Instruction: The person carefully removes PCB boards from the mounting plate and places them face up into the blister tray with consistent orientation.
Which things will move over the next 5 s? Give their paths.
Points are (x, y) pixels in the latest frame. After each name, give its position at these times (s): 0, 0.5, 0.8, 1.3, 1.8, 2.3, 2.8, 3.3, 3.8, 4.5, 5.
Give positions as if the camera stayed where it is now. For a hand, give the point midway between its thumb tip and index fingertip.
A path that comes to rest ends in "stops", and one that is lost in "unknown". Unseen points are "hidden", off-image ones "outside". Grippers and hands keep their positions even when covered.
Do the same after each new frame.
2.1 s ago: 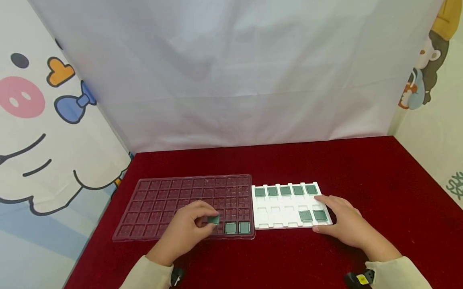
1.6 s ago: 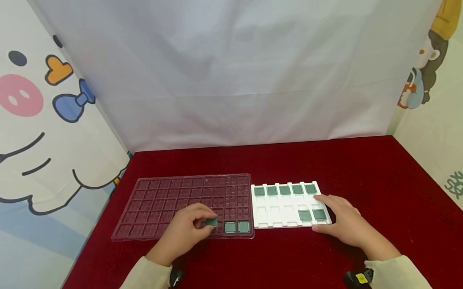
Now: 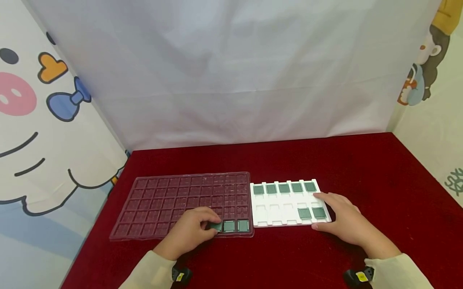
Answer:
left hand: (218, 222) (218, 222) (225, 219) (247, 216) (272, 217) (290, 212) (304, 210) (310, 207) (303, 208) (300, 212) (299, 210)

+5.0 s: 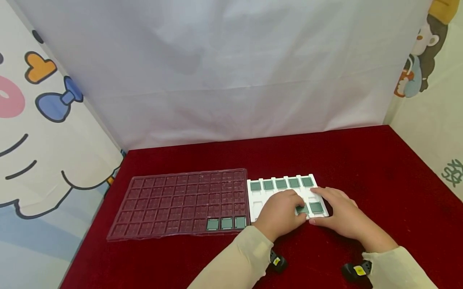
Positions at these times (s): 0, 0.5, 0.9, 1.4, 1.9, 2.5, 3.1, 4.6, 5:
small green square PCB: (302, 209) (303, 208) (306, 208) (297, 208) (283, 209) (267, 212) (255, 210) (207, 212) (203, 219)
left hand: (297, 206) (300, 204) (301, 205) (292, 205) (281, 206) (264, 210) (253, 210) (208, 210) (205, 216)

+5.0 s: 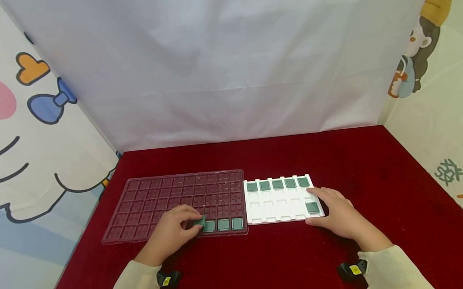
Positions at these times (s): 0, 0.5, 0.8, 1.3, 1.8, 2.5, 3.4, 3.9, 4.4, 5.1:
left hand: (202, 218) (198, 221) (198, 222) (198, 221) (215, 221) (249, 215) (284, 209) (297, 206) (301, 201) (302, 205)

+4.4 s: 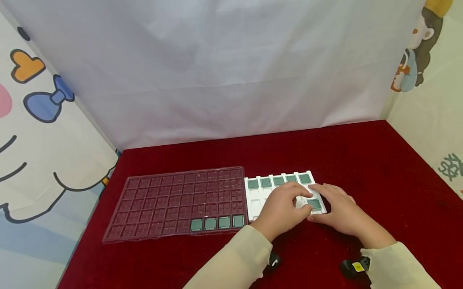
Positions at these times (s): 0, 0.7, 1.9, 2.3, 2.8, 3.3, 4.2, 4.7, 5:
small green square PCB: (314, 204) (314, 204) (314, 205) (315, 204) (315, 204) (312, 197) (304, 199) (290, 203) (275, 207)
left hand: (303, 199) (304, 202) (307, 203) (308, 202) (307, 202) (307, 196) (296, 198) (284, 202) (271, 205)

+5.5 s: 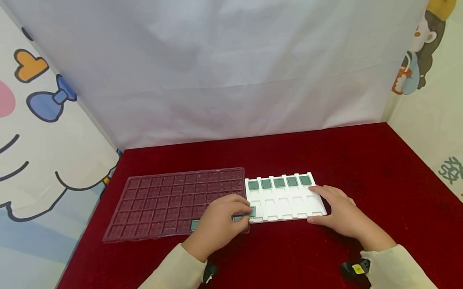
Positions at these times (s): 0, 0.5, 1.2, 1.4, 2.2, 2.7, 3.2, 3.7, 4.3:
small green square PCB: (250, 212) (220, 212) (196, 215) (192, 215) (186, 220) (183, 225) (184, 226) hidden hidden
left hand: (247, 210) (219, 212) (197, 215) (194, 216) (188, 219) (184, 222) (186, 221) (196, 211) (227, 198)

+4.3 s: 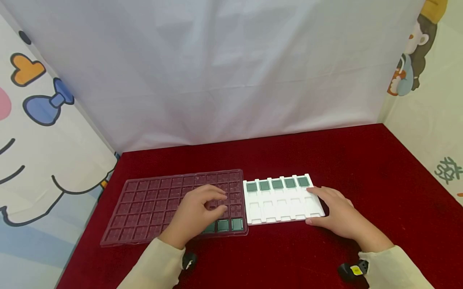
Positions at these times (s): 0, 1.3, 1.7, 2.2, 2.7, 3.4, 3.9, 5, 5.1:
left hand: (225, 200) (254, 178) (253, 182) (252, 186) (251, 186) (251, 185) (251, 184) (248, 185) (247, 186)

